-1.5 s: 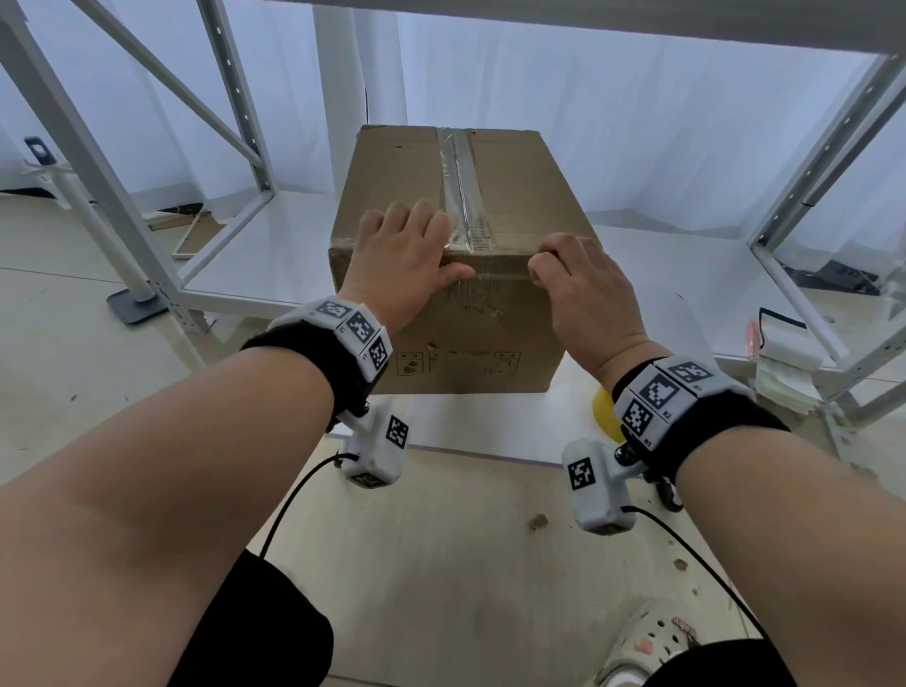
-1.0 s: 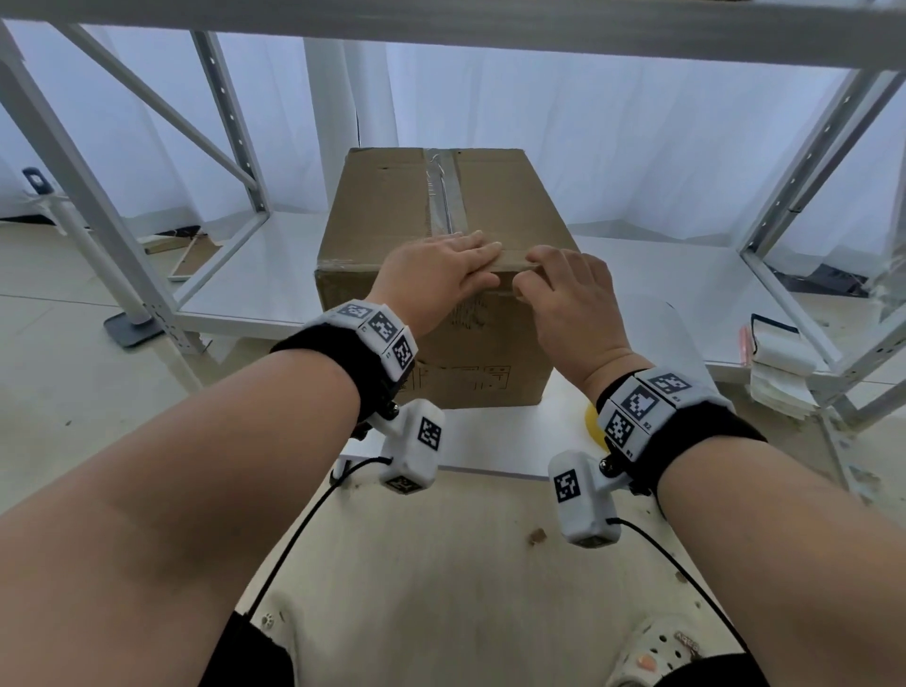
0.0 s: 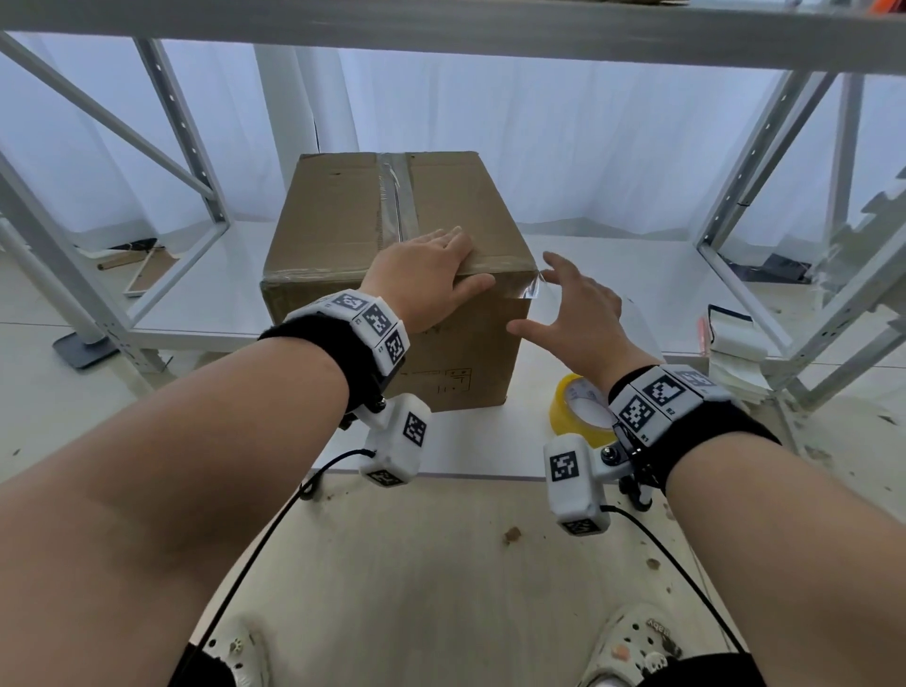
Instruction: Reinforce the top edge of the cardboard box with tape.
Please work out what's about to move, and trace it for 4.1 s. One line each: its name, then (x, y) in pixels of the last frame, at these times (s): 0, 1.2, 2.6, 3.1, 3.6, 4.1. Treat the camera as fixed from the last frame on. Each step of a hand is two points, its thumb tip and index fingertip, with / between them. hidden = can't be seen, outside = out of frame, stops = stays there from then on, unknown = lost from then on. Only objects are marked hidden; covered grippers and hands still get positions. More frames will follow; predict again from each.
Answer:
left hand: (492, 276)/(474, 242) (468, 288)/(450, 234) stops
right hand: (507, 318)/(543, 253) (495, 314)/(494, 321) (479, 326)/(481, 337) (476, 320)/(503, 306) (490, 317)/(485, 327) (490, 318)/(488, 331)

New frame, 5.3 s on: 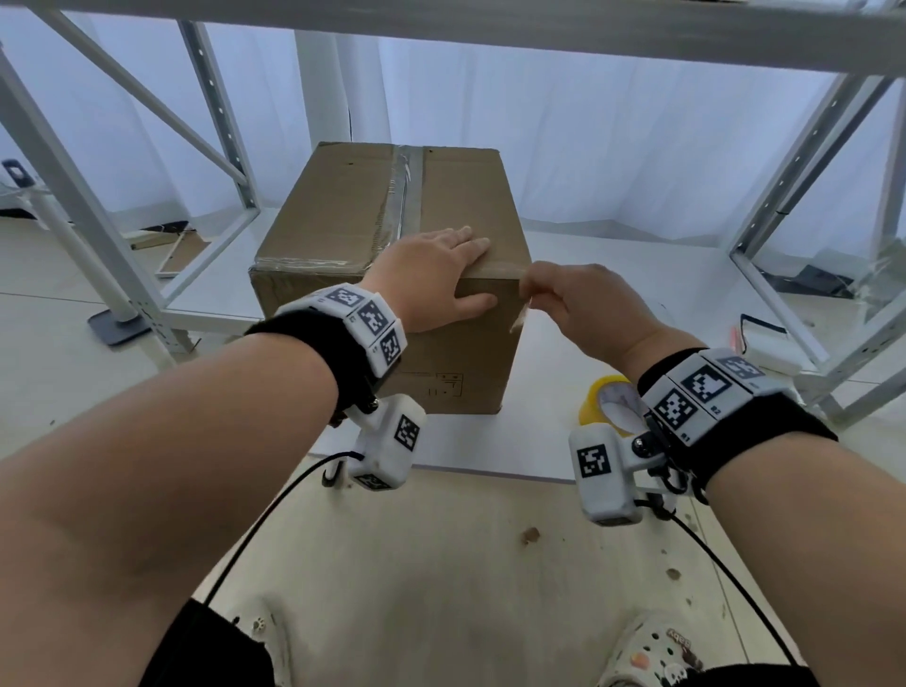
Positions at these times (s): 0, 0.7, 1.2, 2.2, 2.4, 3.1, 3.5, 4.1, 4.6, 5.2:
large brown cardboard box: (396, 273) (396, 273) (396, 273) (396, 273) (393, 276) (371, 285) (370, 281) (403, 297) (410, 309) (437, 296)
left hand: (498, 295)/(489, 229) (489, 284)/(490, 227) (494, 293)/(491, 235) (339, 265)/(348, 234) (312, 266)/(319, 239) (343, 246)/(360, 257) (311, 259)/(280, 226) (389, 297)/(409, 301) (300, 275)/(325, 236) (396, 291)/(379, 251)
right hand: (532, 294)/(525, 293) (494, 325)/(500, 268) (502, 290)/(503, 254) (442, 263)/(436, 242) (459, 264)/(445, 241) (378, 249)/(460, 236) (501, 236)/(495, 234) (435, 254)/(432, 239) (404, 308)/(417, 248) (466, 289)/(497, 246)

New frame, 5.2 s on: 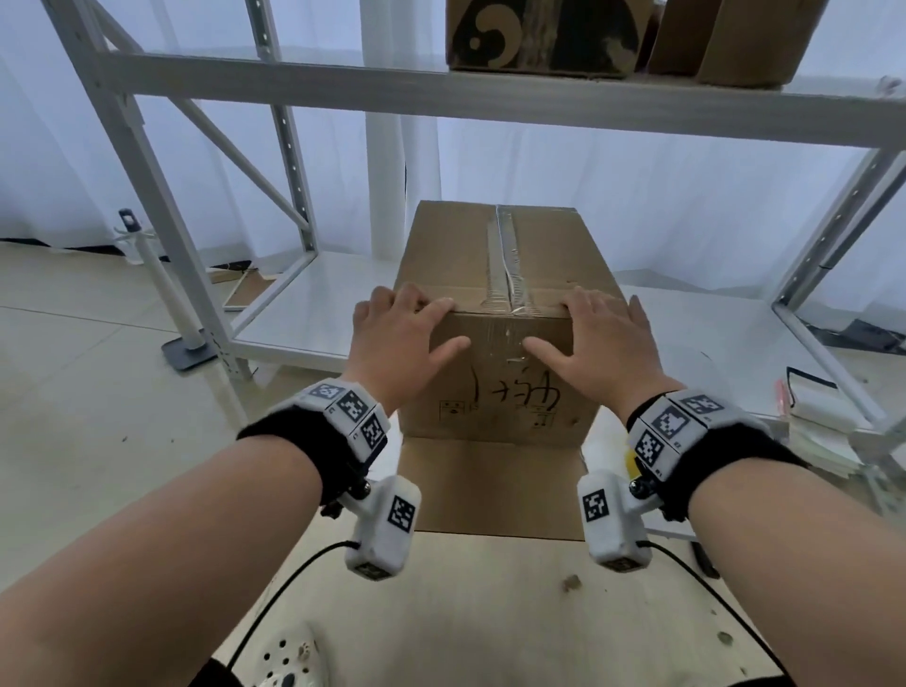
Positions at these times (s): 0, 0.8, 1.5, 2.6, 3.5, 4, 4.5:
yellow tape roll: (633, 465) (633, 465) (633, 465) (504, 452) (457, 428) (464, 415) (464, 407)
left hand: (466, 335)/(450, 299) (458, 326)/(433, 274) (635, 403)/(639, 396) (530, 417)/(518, 436) (484, 389)/(470, 410) (488, 384)/(474, 399) (478, 399)/(459, 394)
right hand: (528, 334)/(555, 297) (564, 351)/(581, 284) (737, 448)/(722, 421) (541, 402)/(540, 426) (508, 393)/(498, 398) (500, 386)/(496, 382) (476, 383)/(477, 392)

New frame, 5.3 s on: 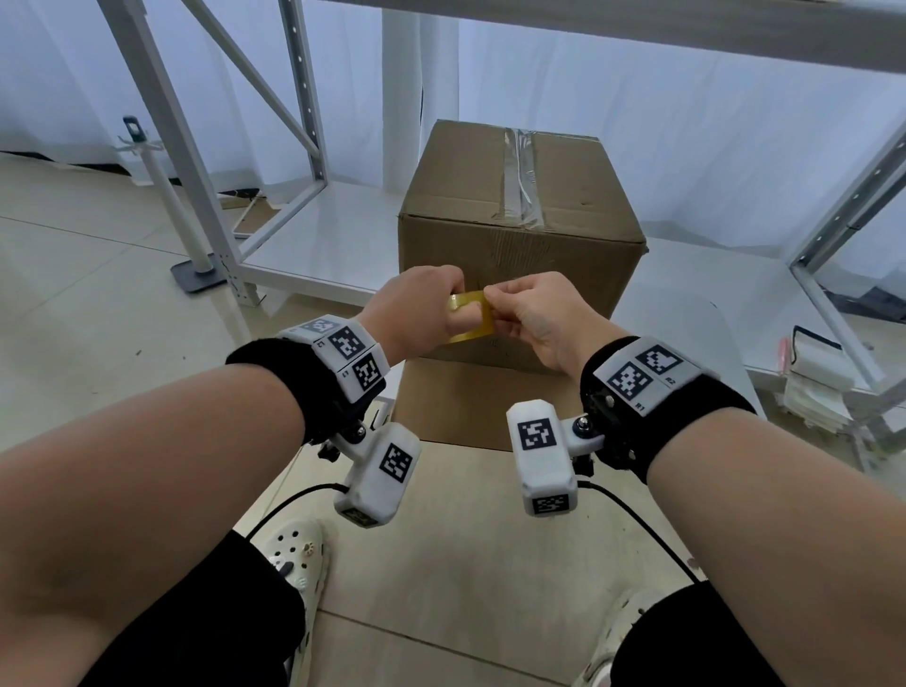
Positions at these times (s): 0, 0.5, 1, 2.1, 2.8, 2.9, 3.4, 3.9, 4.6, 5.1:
yellow tape roll: (467, 316) (480, 300) (512, 340) (473, 311) (461, 319) (458, 319) (459, 320) (491, 306) (468, 297) (469, 302)
left hand: (481, 302)/(460, 300) (440, 225)/(456, 259) (485, 302)/(519, 283) (505, 291)/(498, 256) (489, 296)/(498, 265) (489, 296)/(495, 268) (488, 302)/(502, 268) (476, 268)/(475, 225) (465, 198)/(464, 270) (472, 209)/(467, 278)
right hand: (484, 292)/(481, 294) (504, 257)/(483, 272) (499, 321)/(499, 301) (499, 273)/(516, 267) (493, 287)/(489, 272) (491, 289)/(488, 274) (493, 289)/(489, 272) (509, 263)/(490, 247) (508, 210)/(492, 229) (529, 196)/(510, 243)

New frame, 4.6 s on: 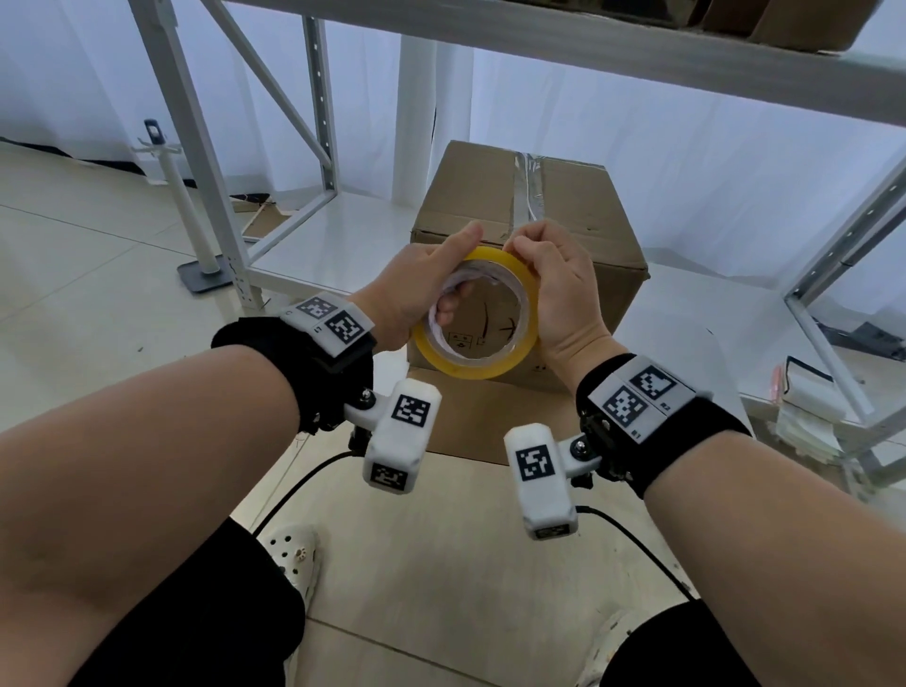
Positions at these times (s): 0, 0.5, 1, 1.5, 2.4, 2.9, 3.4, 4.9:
yellow tape roll: (477, 313) (477, 317) (477, 318) (476, 312) (479, 311) (475, 295) (504, 342) (505, 348)
left hand: (479, 219)/(474, 287) (485, 230)/(477, 295) (486, 227)/(475, 296) (484, 218)/(474, 285) (483, 218)/(478, 281) (462, 218)/(480, 244) (482, 291)/(475, 299) (466, 322)/(465, 331)
right hand: (519, 233)/(504, 250) (540, 221)/(520, 264) (537, 209)/(508, 256) (547, 209)/(520, 260) (551, 204)/(503, 242) (519, 252)/(481, 278) (480, 314)/(481, 323) (466, 321)/(486, 323)

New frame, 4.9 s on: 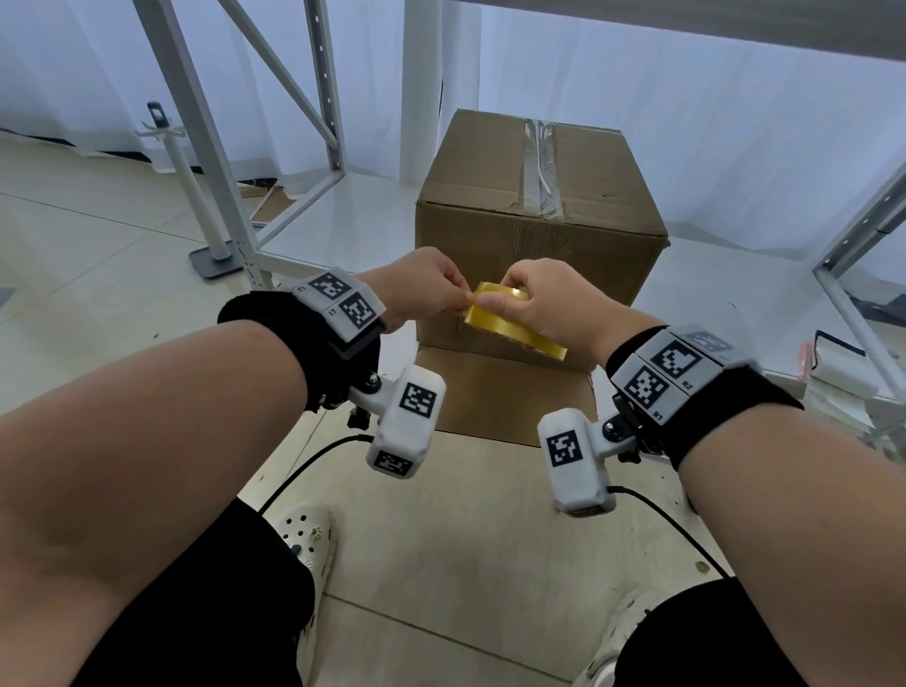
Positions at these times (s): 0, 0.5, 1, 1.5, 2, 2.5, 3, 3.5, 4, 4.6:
yellow tape roll: (515, 322) (519, 335) (519, 333) (523, 350) (535, 347) (556, 243) (565, 159) (532, 198) (521, 186) (496, 181)
left hand: (475, 296)/(473, 305) (471, 287)/(468, 285) (472, 292)/(465, 301) (449, 266)/(445, 279) (413, 235)/(405, 249) (409, 170)/(397, 197) (393, 108)/(384, 138) (380, 154)/(371, 179) (391, 171)/(375, 197) (378, 172)/(362, 195)
right hand: (473, 294)/(496, 297) (504, 274)/(493, 282) (480, 286)/(487, 287) (508, 286)/(501, 296) (481, 277)/(509, 291) (492, 175)/(523, 177) (493, 141)/(511, 108) (456, 175)/(487, 177) (465, 110)/(495, 81) (449, 129)/(486, 116)

